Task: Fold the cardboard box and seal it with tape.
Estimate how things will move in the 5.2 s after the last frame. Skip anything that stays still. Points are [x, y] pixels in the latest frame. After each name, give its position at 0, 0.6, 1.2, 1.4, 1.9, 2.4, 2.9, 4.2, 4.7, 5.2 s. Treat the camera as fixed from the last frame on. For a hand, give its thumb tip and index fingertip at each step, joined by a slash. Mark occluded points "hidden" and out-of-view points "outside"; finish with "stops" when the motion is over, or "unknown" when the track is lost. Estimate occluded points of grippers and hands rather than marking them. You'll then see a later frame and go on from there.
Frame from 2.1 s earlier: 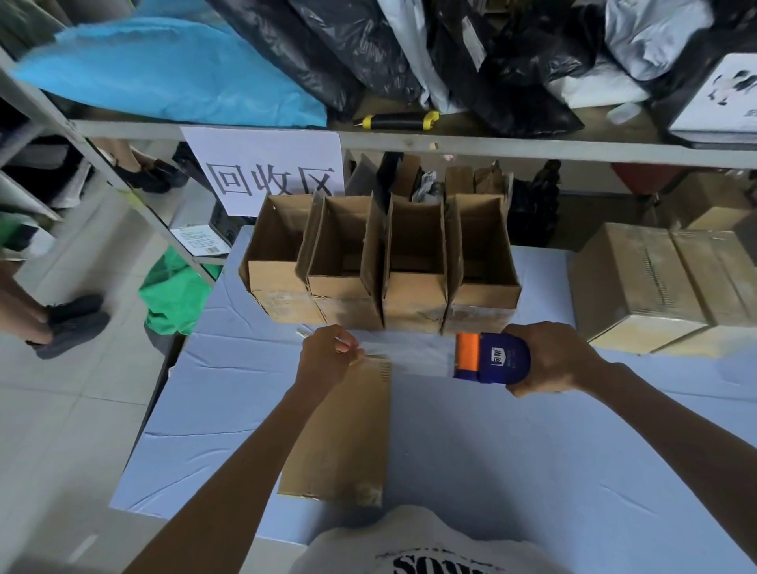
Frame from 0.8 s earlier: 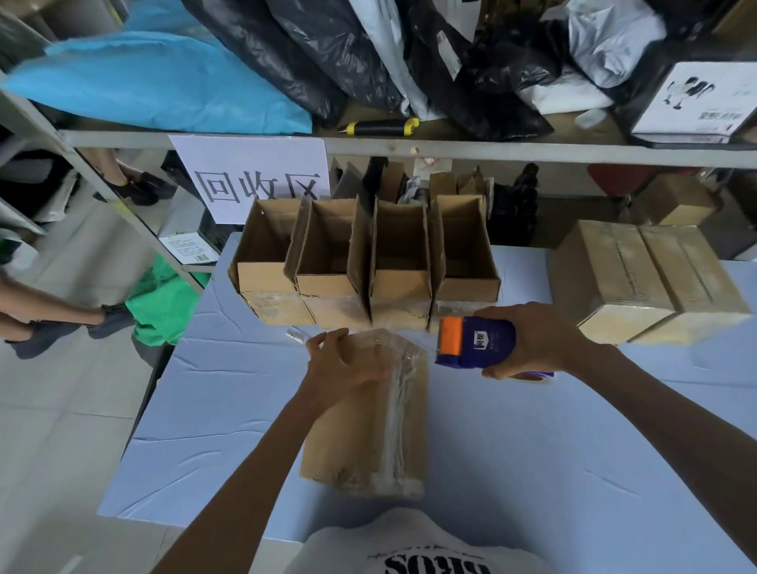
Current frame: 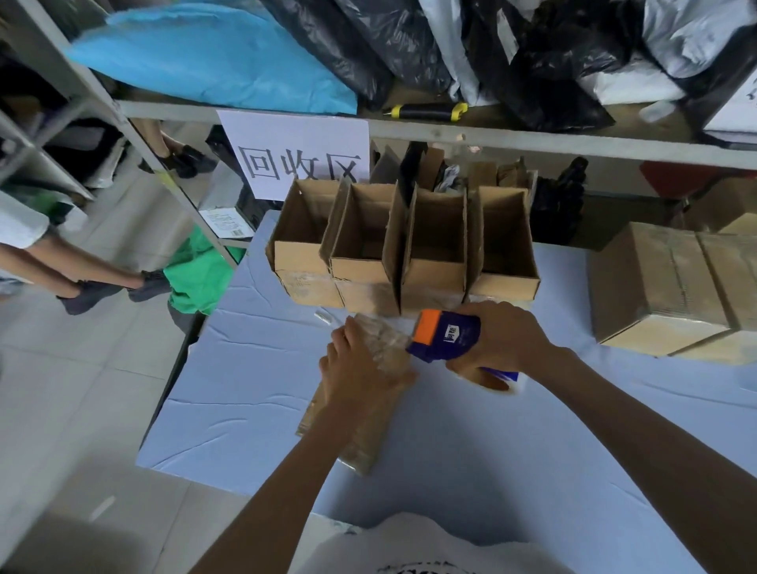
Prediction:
small cardboard box: [357, 396] [357, 395] [359, 395] [368, 397] [376, 398] [392, 381] [402, 376] [406, 382] [407, 377] [412, 378]
blue and orange tape dispenser: [455, 340] [481, 360] [446, 353] [454, 359] [488, 369] [506, 374] stops
left hand: [413, 365]/[356, 318] [410, 372]/[356, 319] [409, 364]/[356, 330] [417, 364]/[362, 332] [386, 343]/[355, 333] [396, 330]/[366, 302] [399, 355]/[377, 320] [378, 310]/[380, 308] [386, 324]/[389, 316] [383, 325]/[394, 319]
right hand: [446, 363]/[451, 310] [476, 388]/[480, 327] [438, 382]/[451, 334] [448, 385]/[459, 344] [486, 396]/[479, 351] [437, 317]/[436, 314] [435, 339]/[436, 330] [420, 324]/[416, 309] [404, 329]/[414, 323] [419, 329]/[415, 317]

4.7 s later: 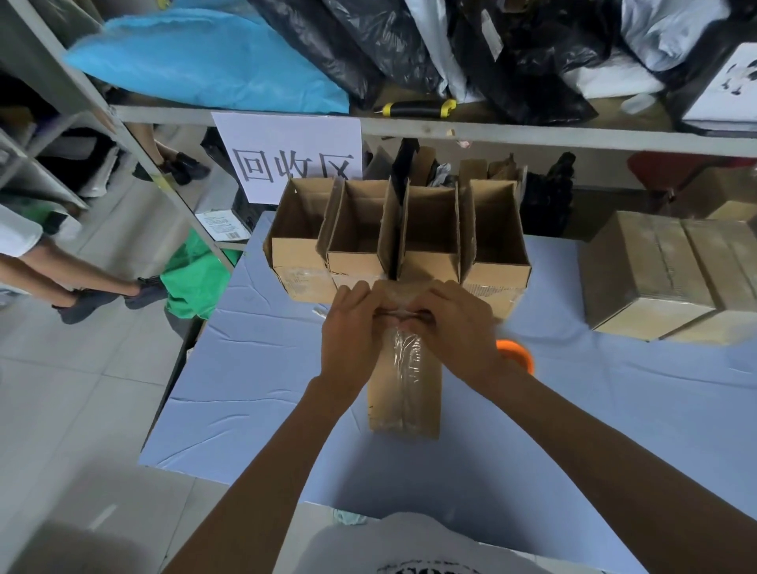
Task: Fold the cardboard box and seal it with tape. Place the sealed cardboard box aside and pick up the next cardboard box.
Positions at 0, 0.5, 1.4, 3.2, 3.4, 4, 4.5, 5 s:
small cardboard box: [405, 361] [407, 362] [433, 380] [570, 256] [576, 257] [573, 263] stops
small cardboard box: [496, 246] [496, 246] [496, 246] [496, 246] [496, 246] [519, 242] [485, 287] [387, 334]
left hand: [383, 312]/[385, 304] [380, 313]/[391, 306] [424, 376]/[402, 333] [571, 259]/[557, 244] [563, 238]/[551, 213] [532, 248]/[519, 240] [451, 322]/[448, 269] [324, 323]/[316, 293]
right hand: [401, 314]/[410, 310] [415, 315]/[411, 304] [454, 376]/[462, 339] [593, 256]/[597, 238] [595, 270]/[594, 252] [607, 226]/[615, 195] [555, 267]/[552, 243] [452, 330]/[461, 297]

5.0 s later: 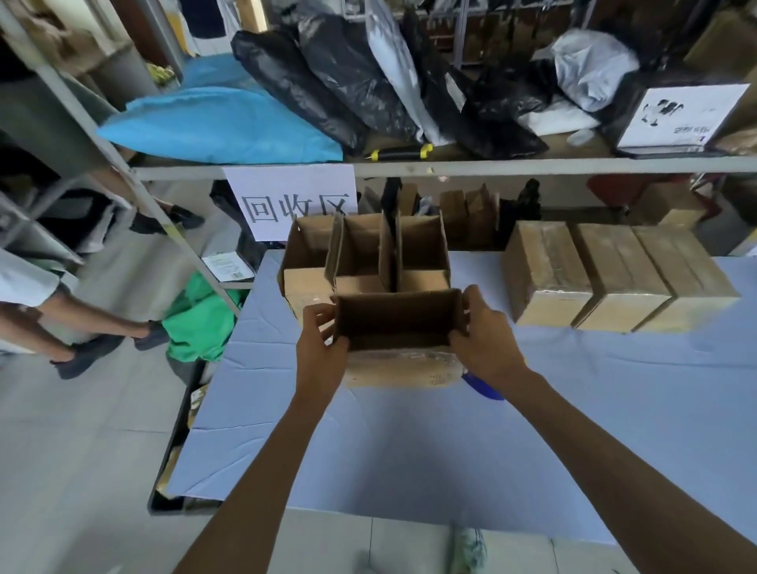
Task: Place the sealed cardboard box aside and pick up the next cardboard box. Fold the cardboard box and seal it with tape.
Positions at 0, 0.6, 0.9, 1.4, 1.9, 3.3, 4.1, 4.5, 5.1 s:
small cardboard box: [397, 337] [391, 355] [390, 349] [387, 354] [386, 354] [410, 372] [434, 380] stops
blue and orange tape dispenser: [483, 385] [483, 385] [483, 385] [483, 385] [483, 385] [496, 303] [448, 339] [449, 338] [442, 337]
left hand: [342, 334]/[334, 307] [342, 362]/[336, 325] [348, 341]/[348, 329] [362, 356]/[342, 328] [358, 346]/[347, 335] [376, 348]/[363, 344] [400, 325]/[404, 328] [405, 349]/[411, 338] [396, 341]/[399, 334]
right hand: [452, 328]/[457, 299] [429, 347]/[434, 320] [419, 338]/[433, 322] [422, 355]/[442, 330] [422, 349]/[420, 329] [497, 308]/[504, 300] [456, 367]/[449, 313] [457, 364]/[448, 313] [441, 358]/[438, 305]

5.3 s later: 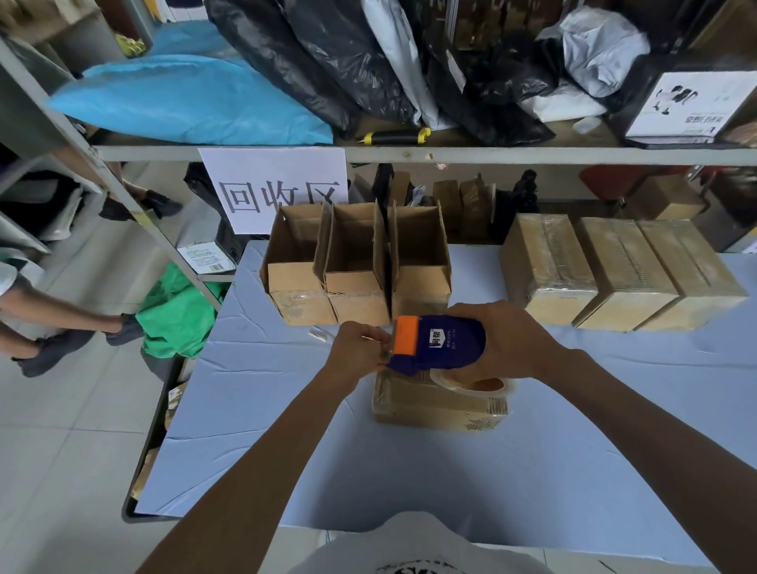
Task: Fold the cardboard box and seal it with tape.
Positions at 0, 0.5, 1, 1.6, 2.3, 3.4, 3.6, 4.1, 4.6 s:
small cardboard box: [439, 393] [439, 393] [439, 393] [439, 393] [434, 384] [399, 380] [381, 380] stops
blue and orange tape dispenser: [444, 348] [462, 354] [456, 361] [453, 361] [441, 360] [492, 365] [467, 363] [474, 363] [488, 369]
left hand: [385, 348]/[392, 340] [361, 340]/[372, 343] [359, 353]/[371, 354] [375, 360]/[371, 361] [395, 358]/[383, 356] [344, 368]/[341, 370] [333, 354]/[320, 346] [399, 380]/[398, 368] [401, 376]/[399, 365]
right hand: [444, 367]/[439, 310] [462, 383]/[456, 316] [455, 388]/[444, 327] [449, 385]/[440, 327] [433, 384]/[432, 331] [497, 397]/[479, 339] [468, 391]/[453, 336] [474, 394]/[460, 338] [489, 397]/[477, 354]

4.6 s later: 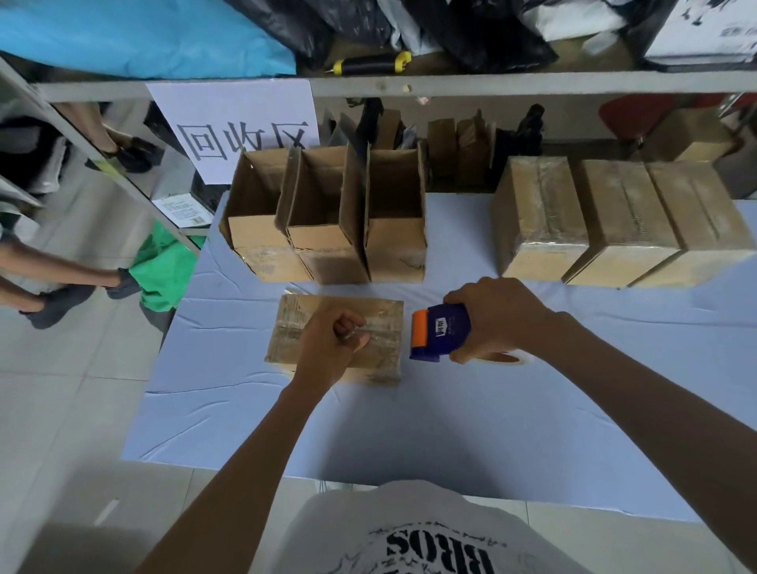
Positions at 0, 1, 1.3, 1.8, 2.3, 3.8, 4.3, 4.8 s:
small cardboard box: [336, 338] [327, 340] [329, 341] [330, 344] [324, 363] [327, 381] stops
blue and orange tape dispenser: [450, 333] [449, 338] [464, 344] [464, 344] [464, 344] [424, 294] [422, 308] [448, 305]
left hand: [365, 337]/[362, 326] [329, 327]/[337, 317] [292, 322]/[270, 314] [294, 334]/[268, 298] [355, 364]/[321, 281] [363, 320]/[378, 312] [364, 309]/[371, 301] [332, 303]/[345, 303]
right hand: [452, 360]/[444, 315] [437, 354]/[431, 330] [383, 315]/[410, 333] [381, 318]/[398, 335] [386, 315]/[382, 306] [436, 321]/[437, 285] [426, 330]/[428, 288] [434, 313]/[442, 282]

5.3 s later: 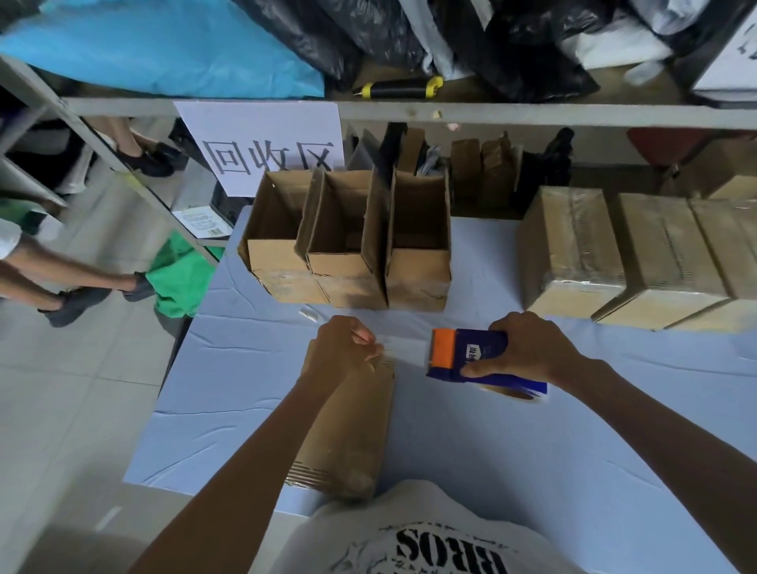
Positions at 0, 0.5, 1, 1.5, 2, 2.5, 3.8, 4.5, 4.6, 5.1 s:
small cardboard box: [343, 424] [341, 417] [349, 427] [367, 425] [321, 418] [323, 409] [342, 396] [349, 388] stops
blue and orange tape dispenser: [483, 361] [479, 362] [485, 377] [449, 361] [400, 357] [444, 380] [477, 384] stops
left hand: [382, 347]/[372, 343] [380, 341]/[374, 333] [403, 374]/[354, 336] [368, 365]/[345, 335] [386, 402]/[343, 329] [377, 397]/[336, 327] [345, 330]/[320, 304] [321, 321]/[318, 336] [322, 323]/[317, 317] [331, 326]/[329, 323]
right hand: [463, 368]/[480, 339] [458, 369]/[479, 341] [465, 380]/[474, 349] [421, 352]/[444, 320] [377, 343]/[405, 311] [411, 368]/[446, 344] [393, 319]/[391, 324] [379, 331]/[389, 337] [385, 339]/[397, 325] [360, 343]/[358, 330]

